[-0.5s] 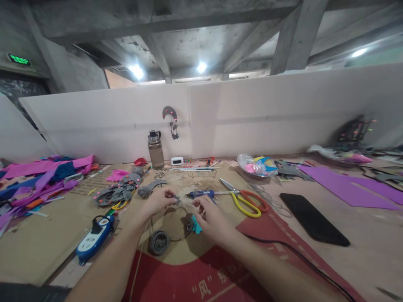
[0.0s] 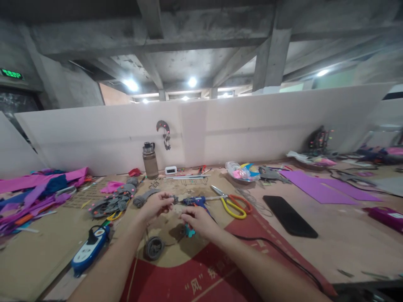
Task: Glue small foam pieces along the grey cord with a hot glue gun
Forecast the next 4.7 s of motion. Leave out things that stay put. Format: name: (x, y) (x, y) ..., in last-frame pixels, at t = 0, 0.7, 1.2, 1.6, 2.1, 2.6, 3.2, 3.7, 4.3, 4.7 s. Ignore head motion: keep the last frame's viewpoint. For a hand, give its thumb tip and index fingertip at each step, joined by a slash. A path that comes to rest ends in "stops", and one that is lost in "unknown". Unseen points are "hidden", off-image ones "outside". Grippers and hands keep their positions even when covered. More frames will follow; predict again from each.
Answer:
small grey foam piece: (176, 200) (172, 182) (177, 189) (184, 192) (191, 194) (189, 195) (188, 195) (191, 193) (186, 193) (167, 185)
left hand: (175, 199)/(172, 199) (170, 181)/(169, 181) (177, 189)/(175, 192) (183, 191)/(180, 193) (192, 197)/(189, 198) (186, 193)/(184, 194) (187, 194)/(185, 192) (191, 197)/(191, 196) (185, 193)/(183, 194) (168, 187)/(164, 187)
right hand: (183, 216)/(179, 220) outside/(169, 284) (183, 211)/(173, 209) (190, 200)/(192, 203) (194, 198)/(195, 200) (195, 193)/(194, 191) (193, 195)/(192, 203) (195, 196)/(194, 196) (192, 197)/(193, 200) (194, 193)/(193, 200)

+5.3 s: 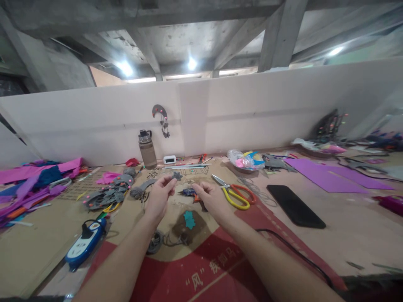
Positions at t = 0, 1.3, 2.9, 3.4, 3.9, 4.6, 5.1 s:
scissors with yellow and red handles: (229, 190) (229, 190) hidden (202, 196) stops
left hand: (177, 180)/(174, 177) (181, 181)/(180, 183) (170, 179)/(166, 177) (168, 179)/(167, 179) (172, 181)/(170, 178) stops
right hand: (192, 186)/(198, 197) (203, 177)/(200, 179) unknown

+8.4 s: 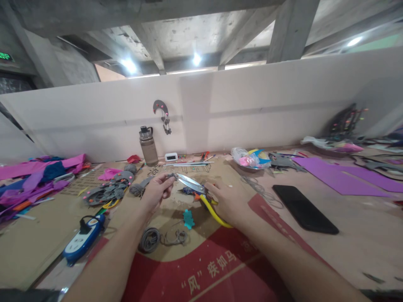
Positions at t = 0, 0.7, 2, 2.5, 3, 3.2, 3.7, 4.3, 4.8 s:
left hand: (175, 178)/(175, 178) (176, 178)/(174, 179) (174, 179)/(172, 181) (173, 179)/(174, 173) (175, 179)/(173, 168) (175, 179)/(174, 167) (178, 181)/(176, 168) (176, 181)/(175, 168) (175, 181)/(173, 176)

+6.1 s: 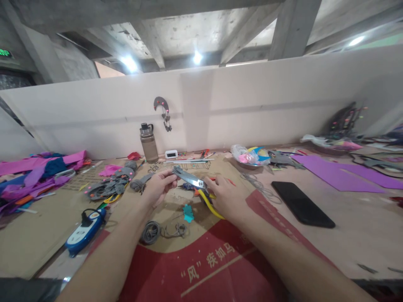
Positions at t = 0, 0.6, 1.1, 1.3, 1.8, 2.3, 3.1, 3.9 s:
left hand: (178, 177)/(180, 175) (177, 175)/(177, 176) (176, 174)/(175, 174) (177, 175)/(175, 175) (175, 173)/(173, 175) (174, 173)/(174, 174) (171, 172)/(169, 172) (175, 173)/(175, 170)

